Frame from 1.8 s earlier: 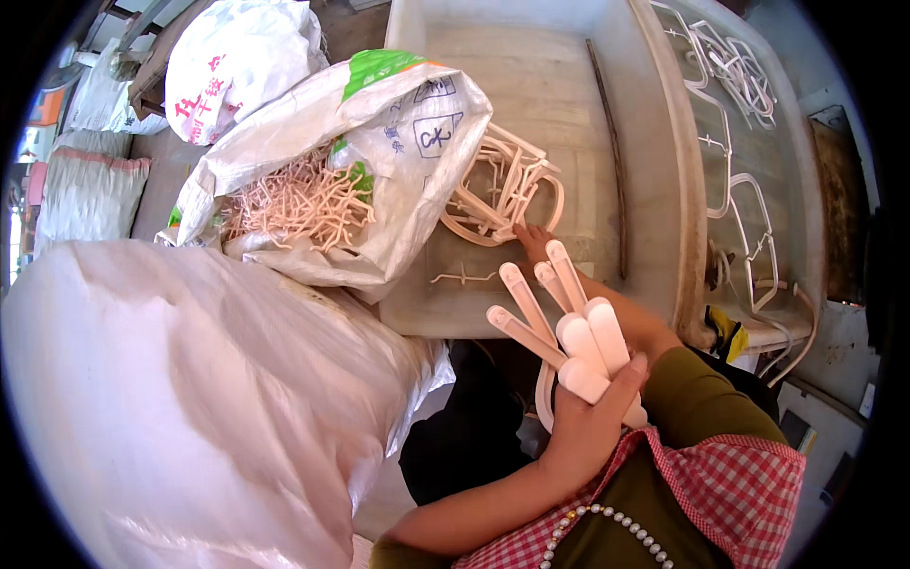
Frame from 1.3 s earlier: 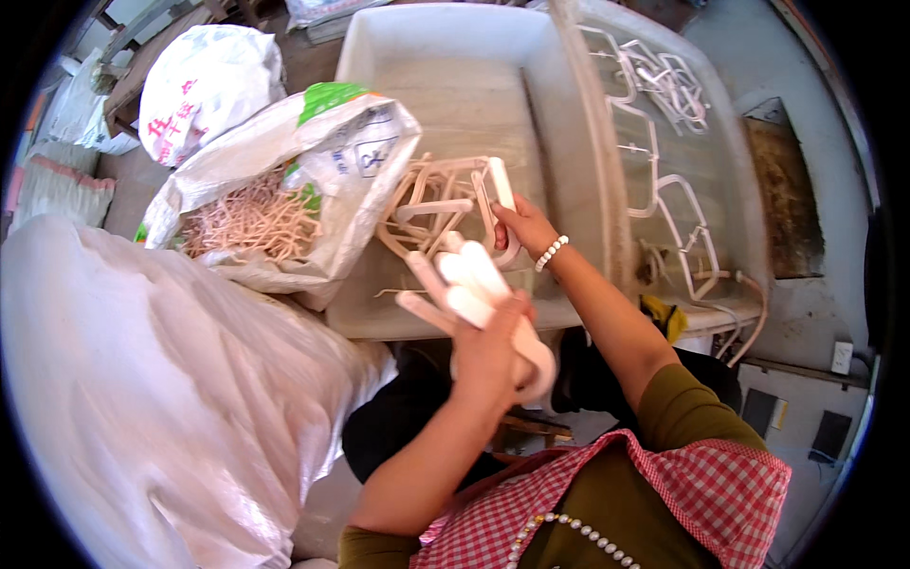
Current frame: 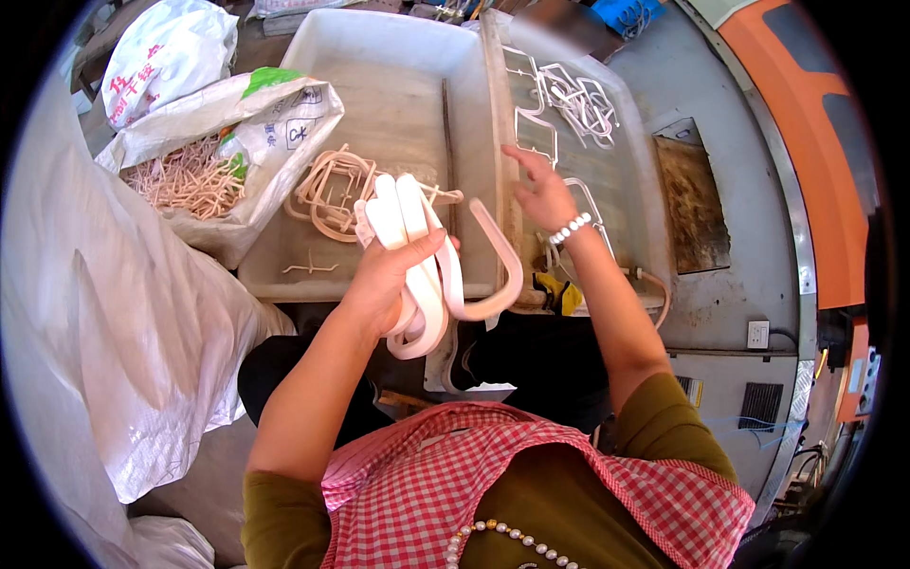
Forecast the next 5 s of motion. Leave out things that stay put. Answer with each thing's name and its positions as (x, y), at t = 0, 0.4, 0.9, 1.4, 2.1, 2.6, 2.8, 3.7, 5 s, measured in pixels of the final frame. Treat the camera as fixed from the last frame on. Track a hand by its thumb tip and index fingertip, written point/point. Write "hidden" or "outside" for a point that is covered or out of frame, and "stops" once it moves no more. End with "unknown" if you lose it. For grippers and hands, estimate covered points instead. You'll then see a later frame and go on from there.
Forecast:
bundle of pale pink plastic hooks: (408, 256) (411, 262) (418, 248) (409, 234) (401, 245) (430, 241) (430, 240) (423, 257) (384, 244)
pale pink plastic hook piece with sprue: (481, 270) (479, 296) (517, 232) (569, 154) (611, 133) (475, 205) (471, 218) hidden hidden
left hand: (439, 233)/(441, 224) (447, 270)/(447, 228) (442, 282)/(443, 251) (452, 253)/(439, 219) (444, 240)/(433, 221) (463, 229)/(460, 214) (458, 229)/(457, 216) (459, 241)/(448, 230) (412, 227)/(397, 218)
right hand: (514, 185)/(508, 145) (513, 232)/(489, 186) (552, 251)/(555, 237) (539, 178)/(544, 172) (571, 123)/(579, 133) (463, 198)/(435, 206) (479, 178)/(478, 146) (389, 8)/outside (410, 156)/(420, 166)

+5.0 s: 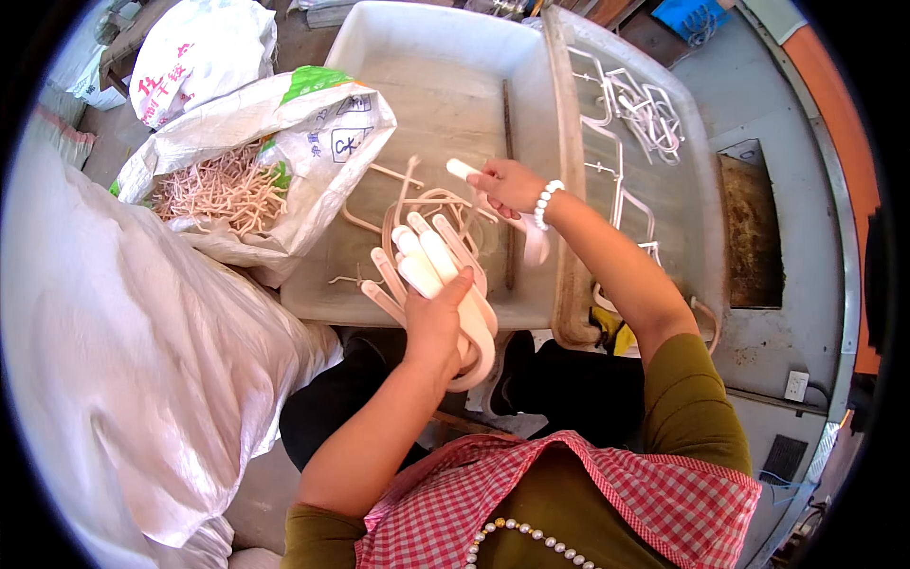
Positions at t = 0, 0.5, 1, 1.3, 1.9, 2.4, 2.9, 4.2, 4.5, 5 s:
bundle of pale pink plastic hooks: (438, 284) (461, 282) (466, 290) (453, 288) (449, 279) (469, 280) (472, 290) (444, 281) (470, 310) (497, 349)
pale pink plastic hook piece with sprue: (505, 213) (532, 228) (570, 267) (588, 235) (587, 242) (566, 227) (576, 303) hidden hidden hidden
left hand: (470, 270)/(453, 254) (476, 272)/(483, 246) (464, 297)/(484, 264) (462, 299)/(469, 257) (464, 268)/(457, 232) (478, 277)/(483, 249) (482, 289)/(495, 248) (467, 265)/(451, 226) (482, 288)/(486, 266) (498, 309)/(500, 303)
right hand: (470, 179)/(480, 189) (505, 272)/(501, 227) (580, 198)/(577, 164) (588, 222)/(577, 206) (581, 215)/(577, 216) (506, 243)/(486, 216) (541, 217)/(511, 199) (473, 177)/(481, 145) (483, 310)/(458, 276) (514, 358)/(498, 328)

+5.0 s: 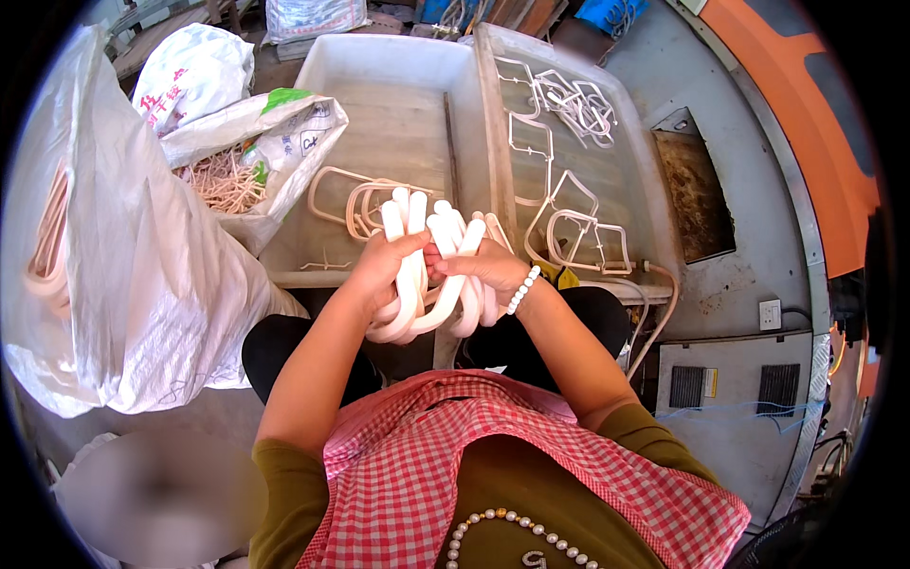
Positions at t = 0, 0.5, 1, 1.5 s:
bundle of pale pink plastic hooks: (431, 267) (430, 268) (401, 238) (460, 265)
left hand: (426, 231)/(431, 233) (307, 170)/(324, 177) (259, 155)/(274, 141) (325, 196)/(423, 203)
right hand: (443, 267)/(430, 250) (512, 288)/(493, 276) (536, 318)/(518, 292) (492, 302)/(473, 286)

